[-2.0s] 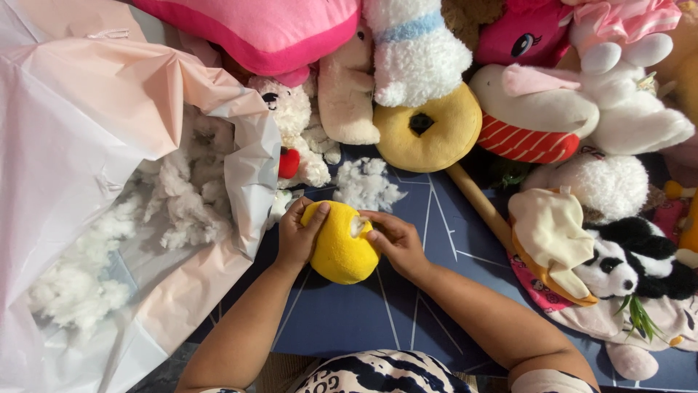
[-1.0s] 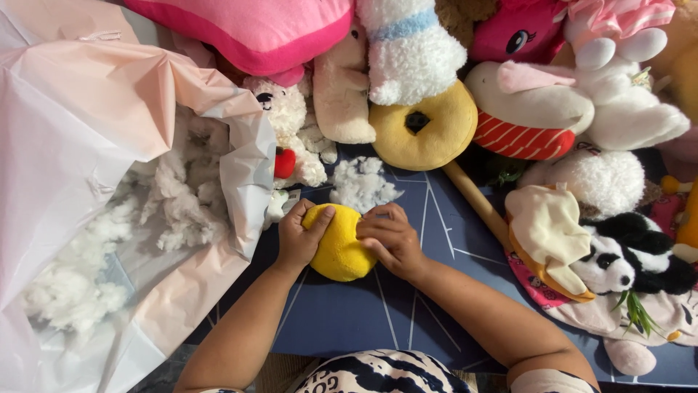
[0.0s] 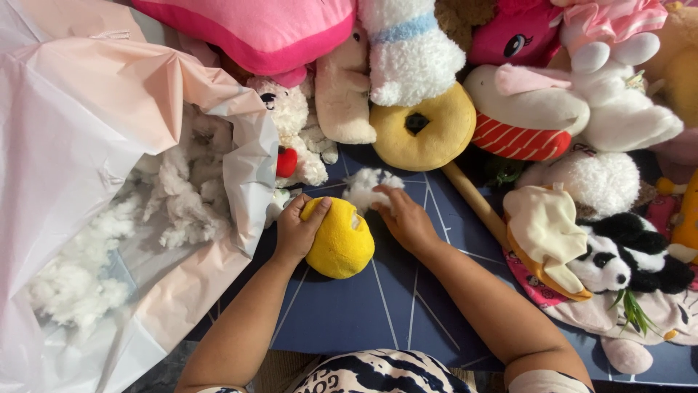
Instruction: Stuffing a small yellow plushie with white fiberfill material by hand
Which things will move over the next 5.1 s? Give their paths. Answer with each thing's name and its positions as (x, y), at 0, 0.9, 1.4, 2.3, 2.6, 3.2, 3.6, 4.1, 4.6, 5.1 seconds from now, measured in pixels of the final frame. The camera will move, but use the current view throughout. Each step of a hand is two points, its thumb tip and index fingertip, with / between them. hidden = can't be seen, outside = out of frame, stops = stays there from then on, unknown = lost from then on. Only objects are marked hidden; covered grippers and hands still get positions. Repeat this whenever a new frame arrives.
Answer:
small yellow plushie: (338, 238) (335, 240) (338, 235) (343, 252) (345, 246) (343, 243) (345, 247) (343, 241) (336, 239) (348, 251)
white fiberfill clump: (370, 189) (353, 193) (356, 184) (353, 192) (354, 191) (346, 187) (346, 187) (361, 189) (353, 187) (352, 188)
right hand: (376, 206)/(373, 187) (359, 232)/(347, 236) (364, 214)/(356, 209) (348, 243)/(358, 252) (356, 228)/(370, 214) (351, 250)/(357, 232) (361, 223)/(347, 204) (381, 203)/(384, 188) (356, 230)/(348, 218) (380, 218)/(389, 216)

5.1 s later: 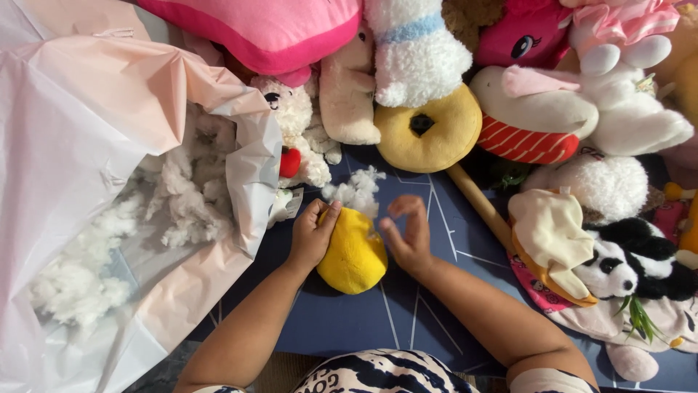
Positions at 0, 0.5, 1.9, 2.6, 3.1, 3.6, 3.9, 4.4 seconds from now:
white fiberfill clump: (356, 191) (356, 191) (356, 202) (353, 207) (366, 209) (350, 198) stops
left hand: (337, 203)/(333, 220) (330, 198)/(327, 217) (328, 200)/(325, 217) (323, 196)/(322, 216) (333, 200)/(330, 221) (316, 194)/(315, 213) (325, 196)/(323, 216) (323, 198)/(321, 218)
right hand: (384, 220)/(393, 218) (371, 226)/(364, 224) (379, 210)/(373, 205) (343, 261)/(352, 248) (380, 212)/(391, 203) (366, 229)/(350, 208) (360, 232)/(359, 230) (346, 257)/(364, 248)

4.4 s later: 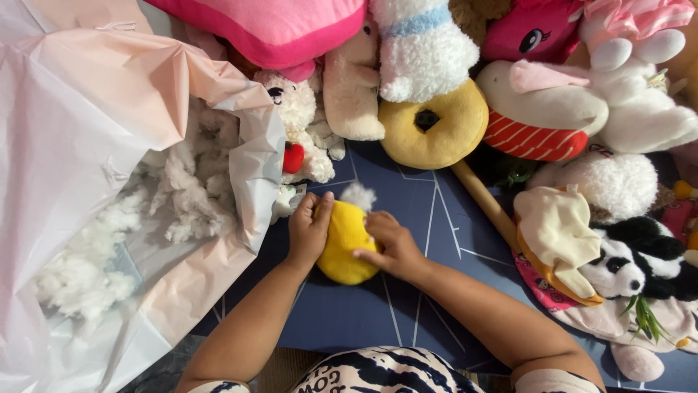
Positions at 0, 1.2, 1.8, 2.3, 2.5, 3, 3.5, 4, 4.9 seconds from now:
small yellow plushie: (348, 243) (349, 240) (351, 247) (349, 242) (347, 235) (345, 253) (348, 253) (353, 257) (359, 263)
white fiberfill clump: (358, 196) (358, 196) (358, 196) (371, 202) (371, 196) (366, 223) (371, 228) (376, 231) hidden
left hand: (327, 194)/(325, 214) (359, 231)/(346, 200) (360, 229)/(348, 214) (351, 220)/(339, 207) (349, 212)/(335, 200) (348, 208)/(345, 206) (348, 207)/(346, 206) (354, 212)/(352, 211) (368, 241)/(362, 216)
right hand: (349, 254)/(367, 245) (359, 230)/(366, 225) (385, 217)/(374, 222) (374, 212)/(367, 208) (374, 208)/(373, 199) (362, 234)/(362, 234) (369, 232)/(367, 223) (371, 233)/(373, 217) (363, 237)/(370, 225)

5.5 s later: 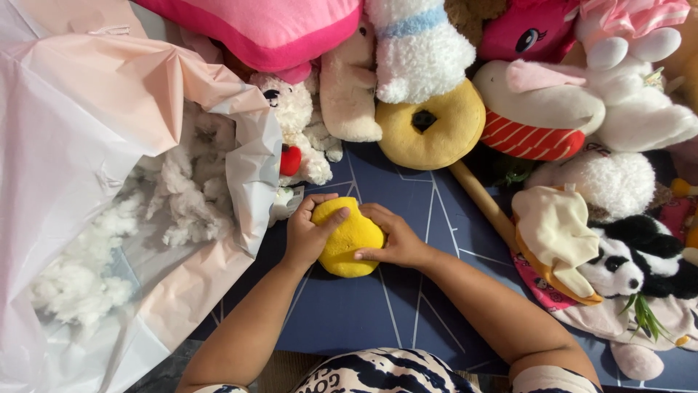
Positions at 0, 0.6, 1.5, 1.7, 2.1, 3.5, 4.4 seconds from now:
small yellow plushie: (348, 238) (350, 243) (365, 217) (356, 210) (356, 215) (355, 209) (356, 209)
left hand: (349, 209)/(335, 197) (354, 216)/(339, 205) (358, 216)/(346, 192) (347, 214)/(334, 184) (361, 224)/(337, 188) (353, 231)/(333, 177) (352, 220)/(331, 184)
right hand: (350, 256)/(351, 217) (353, 231)/(355, 223) (394, 186)/(383, 194) (374, 207)/(383, 183) (356, 218)/(366, 206) (380, 210)/(386, 173) (366, 225)/(373, 188)

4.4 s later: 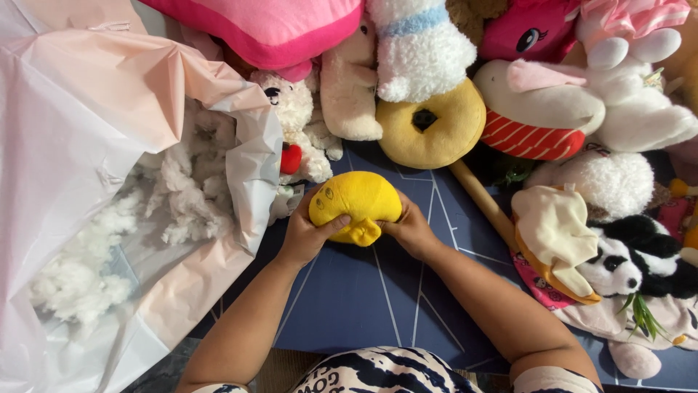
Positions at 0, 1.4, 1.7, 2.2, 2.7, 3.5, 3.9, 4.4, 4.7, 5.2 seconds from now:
small yellow plushie: (356, 207) (369, 192) (373, 201) (372, 205) (366, 204) (397, 191) (387, 245) (379, 266) (381, 271) (377, 242)
white fiberfill clump: hidden hidden hidden hidden hidden (303, 224) (341, 179) (356, 182) (359, 186) (375, 187)
left hand: (352, 219)/(331, 182) (331, 205)/(327, 184) (362, 233)/(338, 188) (271, 221)/(242, 196) (142, 262)/(66, 245) (307, 266)/(304, 240) (344, 217)/(358, 185) (384, 248)/(384, 220) (376, 283)/(382, 223) (373, 269)/(367, 201)
right hand: (366, 224)/(373, 187) (378, 222)/(415, 159) (399, 196)/(394, 169) (380, 219)/(371, 204) (359, 242)/(366, 204) (406, 228)/(399, 169) (409, 301)/(377, 235) (393, 189)/(391, 156) (388, 198)/(378, 175) (414, 181)/(428, 173)

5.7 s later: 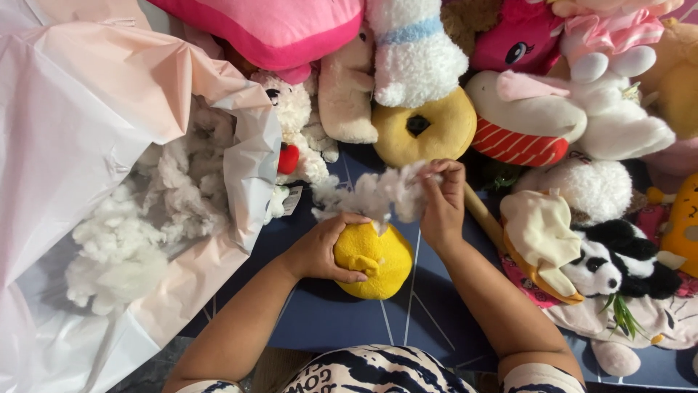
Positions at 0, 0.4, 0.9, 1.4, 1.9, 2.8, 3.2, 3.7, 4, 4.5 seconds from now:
white fiberfill clump: (376, 195) (356, 198) (362, 206) (354, 202) (353, 198) (359, 205) (356, 199) (355, 194) stops
right hand: (426, 172)/(440, 173) (386, 221)/(367, 224) (384, 242)/(382, 226) (385, 235)/(371, 210) (373, 242)/(378, 231) (387, 249)/(381, 244) (386, 241)/(371, 219) (374, 242)/(372, 226) (383, 235)/(369, 223) (376, 240)/(371, 210)

